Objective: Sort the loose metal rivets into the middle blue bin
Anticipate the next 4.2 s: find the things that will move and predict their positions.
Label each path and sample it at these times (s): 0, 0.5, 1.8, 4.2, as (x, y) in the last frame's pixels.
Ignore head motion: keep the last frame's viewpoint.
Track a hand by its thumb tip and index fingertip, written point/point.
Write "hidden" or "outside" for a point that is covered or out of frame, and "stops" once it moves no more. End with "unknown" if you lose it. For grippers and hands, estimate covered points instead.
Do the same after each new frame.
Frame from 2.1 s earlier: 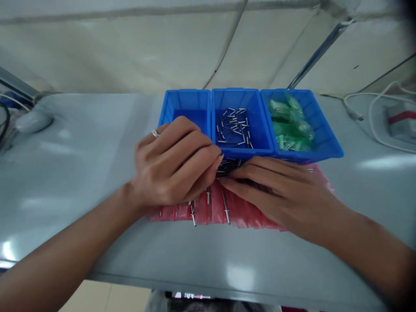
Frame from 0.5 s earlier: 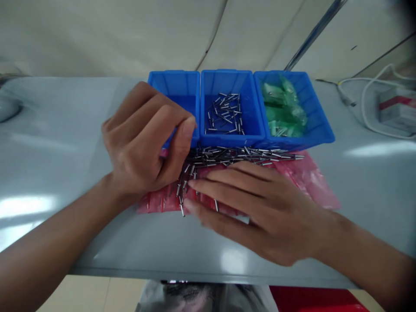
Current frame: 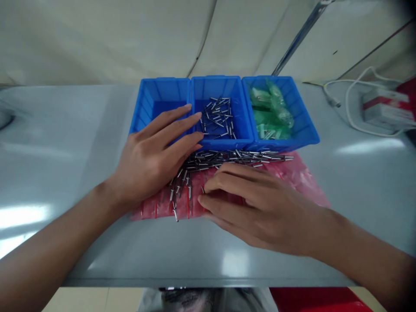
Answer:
left hand: (191, 149)/(208, 141) (192, 145)/(207, 132) (190, 147)/(198, 139) (202, 165)/(205, 145)
right hand: (209, 206)/(206, 206) (212, 193)/(188, 187) (192, 214)/(195, 214) unknown

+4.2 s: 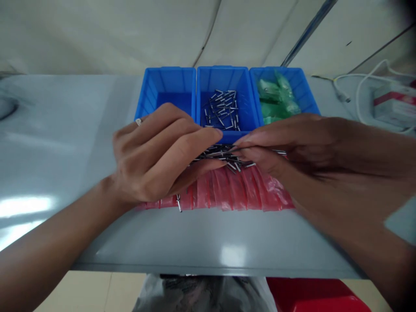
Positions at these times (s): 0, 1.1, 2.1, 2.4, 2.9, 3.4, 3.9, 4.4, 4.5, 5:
left hand: (207, 158)/(212, 136) (195, 140)/(200, 130) (207, 156)/(205, 151) (190, 144)/(193, 151) (196, 137)/(193, 142) (197, 140)/(193, 143) (202, 161)/(208, 154) (186, 152)/(198, 156) (185, 152)/(197, 156) (198, 155)/(206, 144)

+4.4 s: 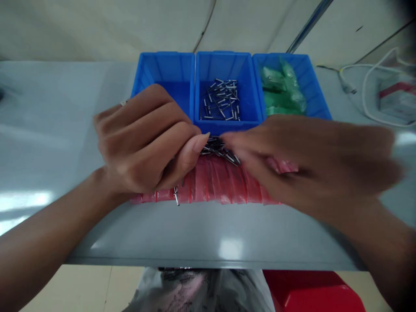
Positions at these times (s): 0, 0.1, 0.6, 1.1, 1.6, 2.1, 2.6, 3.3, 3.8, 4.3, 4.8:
silver blind rivet: hidden hidden hidden hidden hidden hidden hidden hidden (219, 154) (256, 105) (228, 135)
left hand: (185, 142)/(197, 146) (183, 142)/(196, 147) (197, 145)/(206, 134) (202, 145)/(203, 135) (201, 150)/(194, 148) (184, 139)/(175, 158) (197, 133)/(211, 110) (193, 131)/(212, 124) unknown
right hand: (238, 145)/(225, 142) (227, 156)/(214, 159) (237, 144)/(224, 143) (244, 130)/(248, 127) (240, 134)/(246, 132) (240, 145)/(222, 146) (235, 157)/(217, 156) (233, 156)/(210, 151) (230, 151)/(203, 145) (268, 109)/(277, 107) (242, 139)/(250, 134)

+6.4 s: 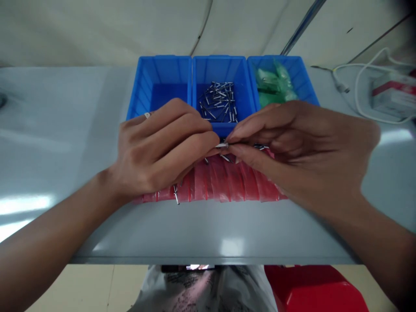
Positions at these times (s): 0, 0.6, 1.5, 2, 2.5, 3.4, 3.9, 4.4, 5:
left hand: (210, 153)/(210, 139) (196, 154)/(193, 151) (192, 134)/(212, 124) (193, 133)/(211, 125) (201, 139)/(210, 119) (196, 147)/(197, 140) (195, 129)/(207, 108) (193, 133)/(205, 124) (196, 137)/(209, 127)
right hand: (232, 147)/(235, 139) (237, 142)/(248, 128) (228, 158)/(213, 159) (229, 156)/(215, 156) (248, 134)/(239, 127) (244, 133)/(256, 107) (250, 127)/(244, 120) (242, 142)/(235, 133) (241, 141)/(228, 143)

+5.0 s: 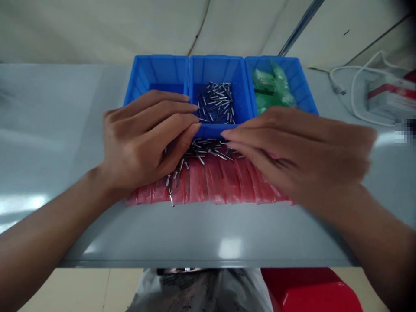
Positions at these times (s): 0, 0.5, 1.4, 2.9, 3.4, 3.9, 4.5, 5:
silver blind rivet: hidden hidden hidden hidden hidden hidden (221, 145) (216, 135)
left hand: (191, 137)/(204, 127) (196, 143)/(205, 136) (176, 140)/(174, 152) (193, 134)/(200, 133) (175, 136)/(181, 140) (176, 137)/(182, 137) (199, 153)/(203, 139) (202, 145)/(201, 128)
right hand: (237, 141)/(223, 143) (243, 130)/(254, 103) (233, 140)/(232, 152) (241, 132)/(262, 105) (276, 99)/(270, 67) (224, 157)/(213, 158) (234, 138)/(242, 124) (233, 140)/(241, 127)

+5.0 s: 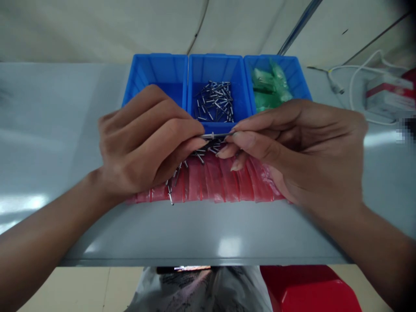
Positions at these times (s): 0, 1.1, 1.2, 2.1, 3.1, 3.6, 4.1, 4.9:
silver blind rivet: (170, 194) (170, 194) (170, 194) (212, 134) (229, 117) hidden hidden hidden
silver blind rivet: hidden hidden hidden hidden hidden hidden (215, 136) (225, 99)
left hand: (202, 145)/(200, 128) (171, 130)/(175, 143) (171, 130)/(174, 144) (189, 139)/(185, 132) (186, 156)/(175, 157) (183, 147)/(171, 154) (193, 141)/(182, 127) (182, 132)/(186, 135)
right hand: (232, 139)/(240, 127) (202, 195)/(183, 191) (196, 202)/(172, 197) (220, 149)/(201, 154) (248, 107)/(258, 103) (223, 156)/(207, 154) (237, 138)/(224, 136) (255, 114)/(280, 66)

